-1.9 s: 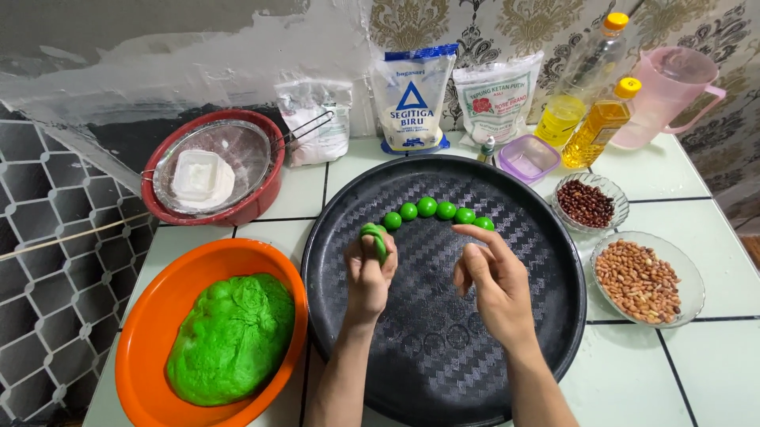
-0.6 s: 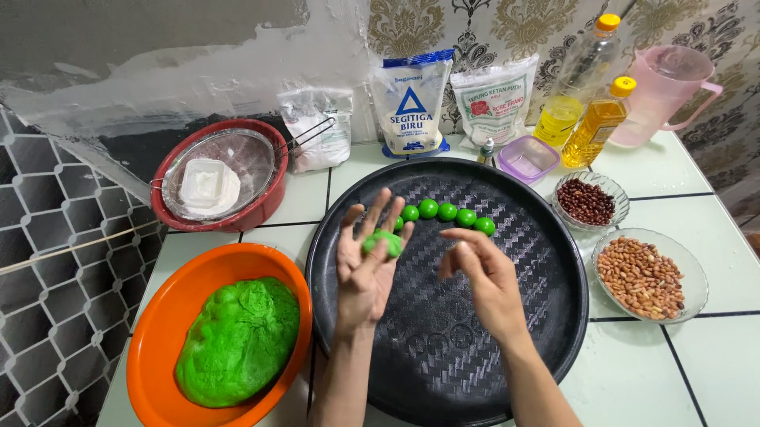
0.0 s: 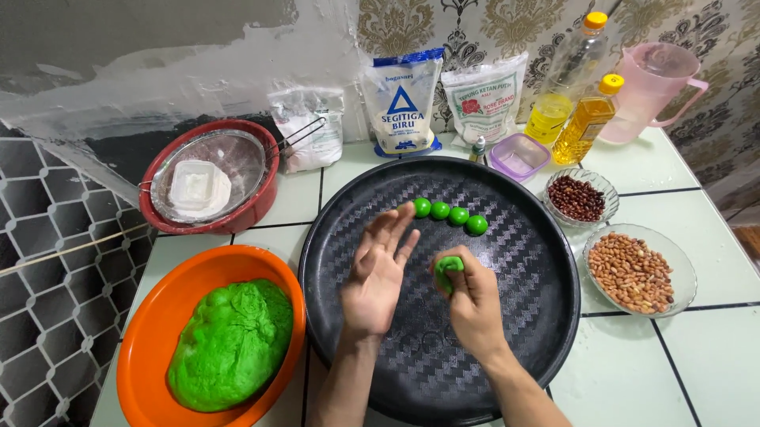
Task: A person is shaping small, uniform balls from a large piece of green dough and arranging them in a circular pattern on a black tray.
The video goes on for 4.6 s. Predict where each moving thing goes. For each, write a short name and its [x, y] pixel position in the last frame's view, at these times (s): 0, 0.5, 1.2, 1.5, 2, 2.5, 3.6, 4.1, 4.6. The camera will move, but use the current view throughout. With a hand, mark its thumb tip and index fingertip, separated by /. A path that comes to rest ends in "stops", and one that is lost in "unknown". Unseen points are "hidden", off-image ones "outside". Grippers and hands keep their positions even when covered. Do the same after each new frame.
small piece of green dough: [448, 270] [455, 258] [468, 264] [475, 261] [480, 272] [468, 268] [396, 253] [393, 260] [409, 265]
left hand: [367, 253]/[390, 210] [388, 241]/[406, 223] [393, 237]/[411, 229] [400, 240]/[416, 230] [402, 239]/[417, 230] [445, 259]/[443, 225] [403, 246]/[407, 227] [373, 240]/[382, 242] [386, 249]/[410, 210]
right hand: [450, 264]/[427, 268] [448, 257]/[447, 218] [477, 250]/[453, 268] [474, 242]/[467, 252] [486, 244]/[451, 227] [459, 262]/[469, 208] [453, 249]/[442, 223] [445, 249]/[422, 236] [400, 284]/[402, 239]

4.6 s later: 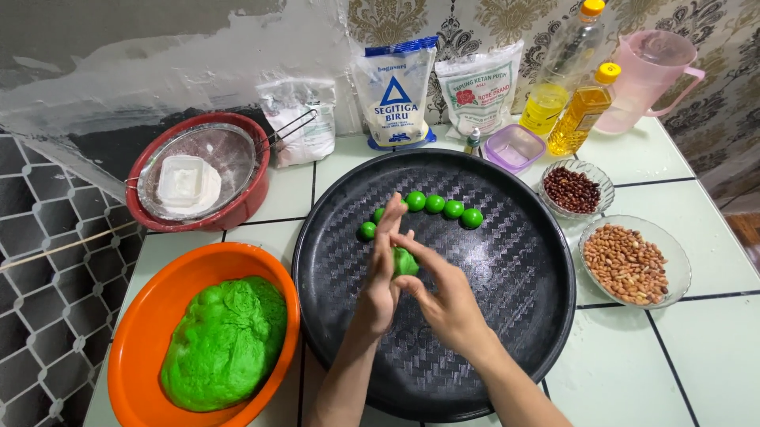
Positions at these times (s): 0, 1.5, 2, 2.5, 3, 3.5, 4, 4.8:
small piece of green dough: [404, 262] [428, 262] [450, 243] [457, 265] [440, 262] [395, 254] [373, 256] [394, 251]
left hand: [380, 247]/[405, 206] [333, 227]/[376, 207] [384, 230]/[391, 217] [393, 233]/[398, 222] [446, 273]/[443, 216] [378, 242]/[406, 241] [355, 240]/[385, 263] [394, 245]/[392, 223]
right hand: [395, 281]/[397, 236] [419, 272]/[411, 252] [439, 247]/[432, 226] [471, 245]/[446, 272] [444, 268]/[447, 213] [466, 250]/[455, 237] [462, 251]/[451, 250] [432, 263]/[422, 229]

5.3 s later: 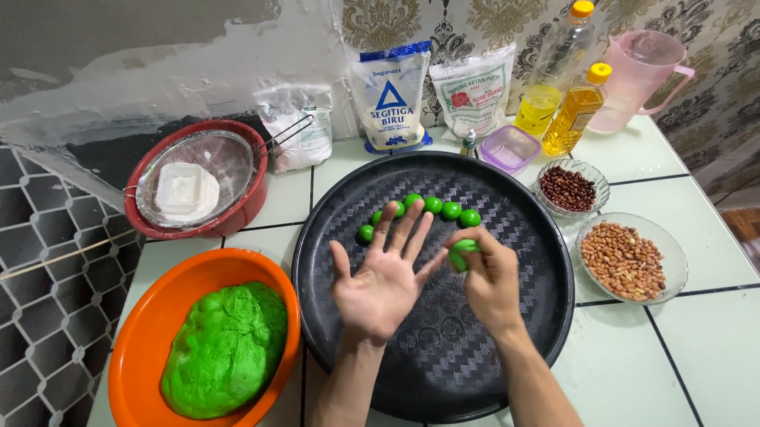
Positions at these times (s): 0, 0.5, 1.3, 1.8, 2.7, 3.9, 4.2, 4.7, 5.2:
small piece of green dough: [462, 253] [380, 275] [425, 232] [439, 233] [463, 234] [424, 252] [390, 255] [381, 255] [379, 245]
left hand: [328, 242]/[390, 201] [326, 249]/[397, 200] [317, 248]/[417, 214] [335, 244]/[420, 225] [398, 269]/[425, 225] [416, 257]/[433, 222] [387, 243]/[401, 235] [374, 245]/[404, 244] [380, 243]/[388, 221]
right hand: [465, 244]/[446, 243] [395, 286]/[378, 272] [444, 250]/[435, 227] [454, 258]/[446, 240] [479, 233]/[458, 212] [431, 264]/[420, 216] [437, 264]/[429, 223] [447, 246]/[441, 211] [468, 238]/[463, 203]

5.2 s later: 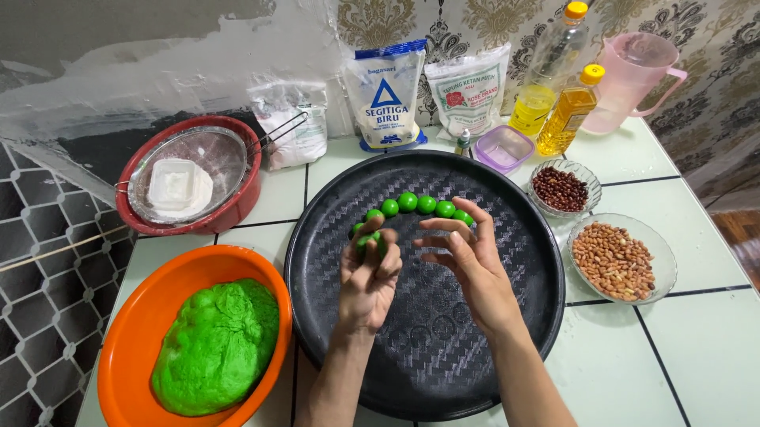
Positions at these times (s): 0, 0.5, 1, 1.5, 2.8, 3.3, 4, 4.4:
small piece of green dough: [370, 242] [362, 243] [399, 255] [413, 253] [472, 258] [421, 262] [382, 248] [379, 266]
left hand: [372, 241]/[380, 218] [341, 231]/[350, 236] [389, 244]/[382, 194] [334, 262]/[416, 226] [372, 230]/[408, 225] [432, 260]/[437, 217] [387, 250]/[408, 239] [350, 252]/[392, 277]
right hand: [460, 236]/[456, 201] [462, 232]/[430, 213] [384, 269]/[396, 218] [423, 265]/[409, 227] [492, 221]/[469, 242] [439, 239]/[431, 193] [438, 239]/[419, 230] [429, 242]/[411, 232]

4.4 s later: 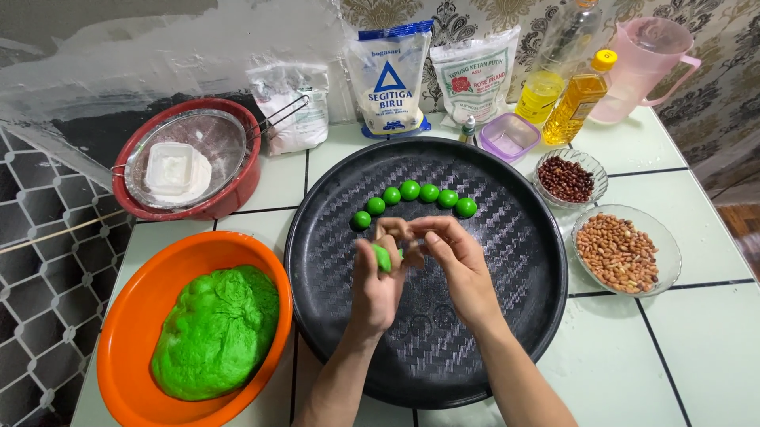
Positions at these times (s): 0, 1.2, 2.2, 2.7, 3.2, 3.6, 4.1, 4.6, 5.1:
small piece of green dough: [382, 257] [374, 234] [409, 279] [415, 344] [421, 299] [426, 311] [429, 309] [432, 285] [374, 227]
left hand: [353, 243]/[395, 268] [355, 223]/[385, 211] [390, 255]/[390, 218] [387, 291]/[409, 209] [405, 321]/[394, 215] [397, 293]/[402, 189] [414, 319]/[420, 214] [425, 289]/[446, 240] [368, 219]/[401, 234]
right hand: [434, 233]/[415, 223] [424, 237]/[408, 219] [443, 239]/[433, 199] [427, 399]/[441, 289] [466, 287]/[467, 190] [444, 361]/[474, 265] [476, 270]/[481, 193] [476, 250]/[501, 187] [415, 243]/[447, 228]

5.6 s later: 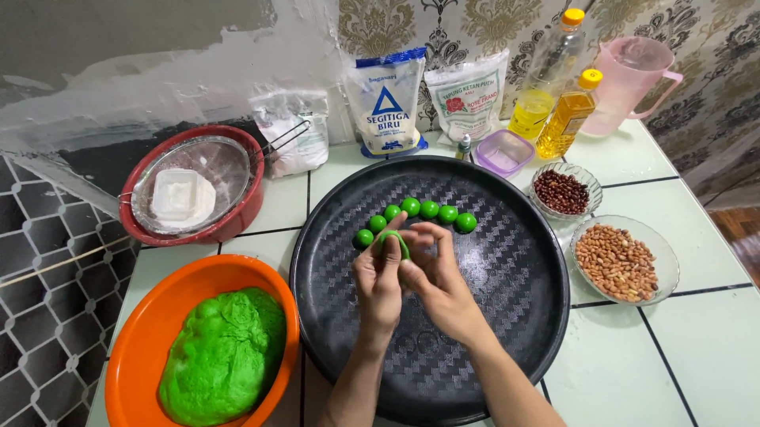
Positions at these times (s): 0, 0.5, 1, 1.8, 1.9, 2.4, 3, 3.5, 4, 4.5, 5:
small piece of green dough: [392, 241] [395, 246] [385, 250] [414, 259] [415, 263] [395, 251] [397, 250] [410, 254] [383, 250] [393, 247] [400, 255]
left hand: [387, 236]/[414, 227] [375, 239]/[403, 225] [345, 242]/[379, 214] [436, 280]/[430, 227] [439, 283]/[434, 233] [383, 247]/[415, 251] [394, 245]/[418, 246] [391, 242]/[429, 242] [339, 237]/[391, 229] [360, 235]/[405, 223] [394, 247]/[425, 268]
right hand: [402, 263]/[410, 224] [408, 257]/[409, 213] [406, 270]/[410, 215] [444, 250]/[445, 208] [452, 245]/[441, 211] [408, 272]/[406, 221] [405, 266]/[407, 220] [414, 261]/[426, 214] [395, 278]/[411, 217] [414, 273]/[399, 248] [438, 246]/[424, 227]

